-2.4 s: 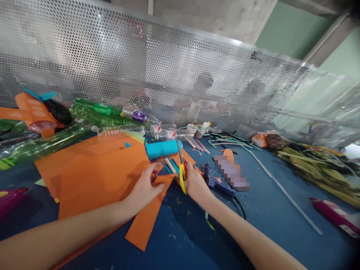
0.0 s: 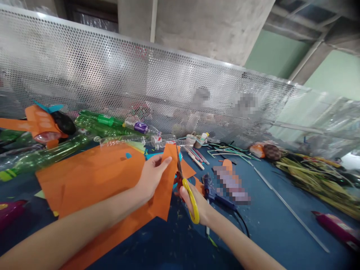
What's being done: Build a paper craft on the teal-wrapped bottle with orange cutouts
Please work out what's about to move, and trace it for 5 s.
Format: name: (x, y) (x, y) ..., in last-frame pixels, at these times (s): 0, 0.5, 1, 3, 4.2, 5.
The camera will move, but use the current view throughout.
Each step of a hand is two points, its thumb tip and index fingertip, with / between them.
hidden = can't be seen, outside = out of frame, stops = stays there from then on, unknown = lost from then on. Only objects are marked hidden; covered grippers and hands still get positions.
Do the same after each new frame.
orange paper strip: (166, 180) (166, 183) (168, 183) (174, 185) (169, 166) (152, 160)
left hand: (173, 157)/(174, 160) (173, 158)/(174, 160) (173, 158)/(174, 161) (174, 161)/(173, 165) (182, 171)/(189, 196) (163, 158)/(169, 171)
right hand: (178, 187)/(175, 189) (179, 186)/(182, 195) (180, 185)/(185, 197) unknown

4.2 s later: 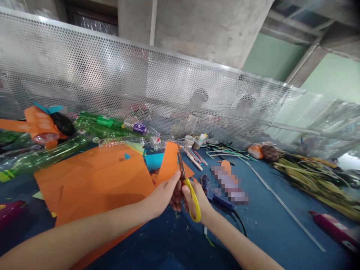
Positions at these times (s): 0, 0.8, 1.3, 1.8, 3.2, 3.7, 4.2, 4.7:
scissors with yellow and red handles: (186, 182) (182, 189) (188, 185) (186, 188) (186, 184) (185, 183) (185, 181) (185, 185)
orange paper strip: (168, 167) (150, 161) (170, 161) (164, 175) (152, 159) (148, 158) (151, 160) (151, 151)
left hand: (180, 171)/(186, 196) (161, 158)/(167, 172) (182, 172)/(183, 184) (172, 152)/(170, 157) (165, 146)/(164, 148) (163, 145)/(163, 142) (176, 164)/(164, 182) (160, 148)/(162, 163)
right hand: (181, 185)/(181, 196) (181, 199)/(178, 203) (188, 193)/(182, 200) (185, 196)/(181, 201) (183, 188)/(185, 195) (183, 186)/(183, 196) (180, 184)/(185, 194) (184, 191)/(183, 198)

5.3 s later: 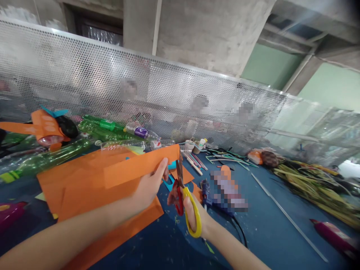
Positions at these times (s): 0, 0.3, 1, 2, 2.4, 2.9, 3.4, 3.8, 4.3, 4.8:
orange paper strip: (143, 165) (142, 169) (144, 168) (146, 166) (147, 163) (142, 156) (144, 149) (147, 149) (154, 150) (154, 150)
left hand: (166, 159)/(165, 177) (168, 161)/(167, 179) (168, 163)/(167, 181) (168, 163)/(166, 180) (168, 161)/(165, 178) (165, 161)/(162, 175) (163, 157)/(160, 171) (161, 156)/(158, 167) (160, 154)/(159, 160) (162, 154)/(161, 157)
right hand: (183, 196)/(174, 202) (186, 195)/(176, 201) (186, 194)/(177, 199) (183, 187)/(179, 196) (182, 187)/(181, 197) (181, 187)/(183, 198) (179, 190)/(182, 198) (178, 190)/(183, 201) (177, 190)/(182, 201) unknown

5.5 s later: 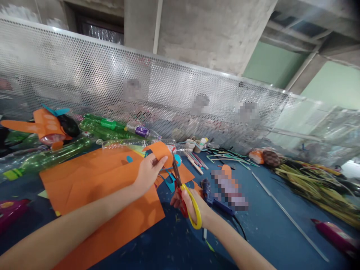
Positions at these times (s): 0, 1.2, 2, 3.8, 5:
orange paper strip: (159, 151) (161, 153) (161, 153) (172, 183) (175, 180)
left hand: (167, 157)/(167, 159) (171, 159)/(169, 162) (170, 159)/(169, 162) (175, 161)/(173, 162) (176, 163)/(173, 164)

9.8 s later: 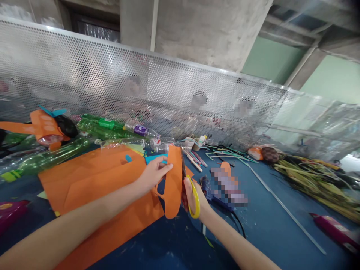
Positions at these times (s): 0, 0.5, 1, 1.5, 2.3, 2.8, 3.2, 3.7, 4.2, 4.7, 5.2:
scissors with yellow and red handles: (188, 181) (187, 181) (186, 180) (183, 181) (181, 188) (183, 190) (184, 189) (184, 188) (184, 187) stops
orange paper strip: (173, 181) (167, 175) (163, 172) (163, 166) (152, 158) (148, 167) (151, 168) (151, 169) (150, 167) (150, 156) (150, 153)
left hand: (176, 164)/(173, 164) (172, 162)/(170, 162) (168, 159)/(168, 157) (176, 169)/(171, 186) (162, 157)/(164, 169) (167, 163)/(169, 180) (168, 167)/(170, 187) (168, 167)/(169, 187) (167, 165)/(169, 182) (162, 157)/(163, 169) (158, 155)/(159, 166)
right hand: (183, 178)/(181, 191) (183, 176)/(183, 189) (183, 176)/(183, 188) (179, 180)/(181, 194) (181, 194)/(177, 201) (185, 196)/(174, 202) (186, 197)/(175, 202) (184, 188)/(177, 205) (183, 187)/(177, 202) (180, 187)/(178, 199) (178, 187)/(179, 200)

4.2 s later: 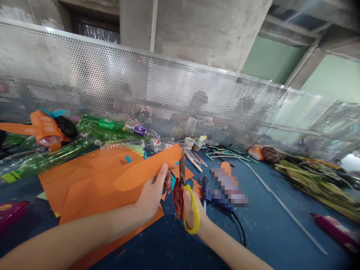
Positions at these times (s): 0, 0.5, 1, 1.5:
orange paper strip: (149, 167) (149, 157) (150, 154) (152, 154)
left hand: (167, 165)/(168, 183) (161, 158)/(163, 169) (158, 155)/(159, 166) (165, 156)/(165, 158)
right hand: (183, 188)/(177, 203) (179, 187)/(178, 199) (177, 187)/(179, 201) (175, 188)/(178, 202)

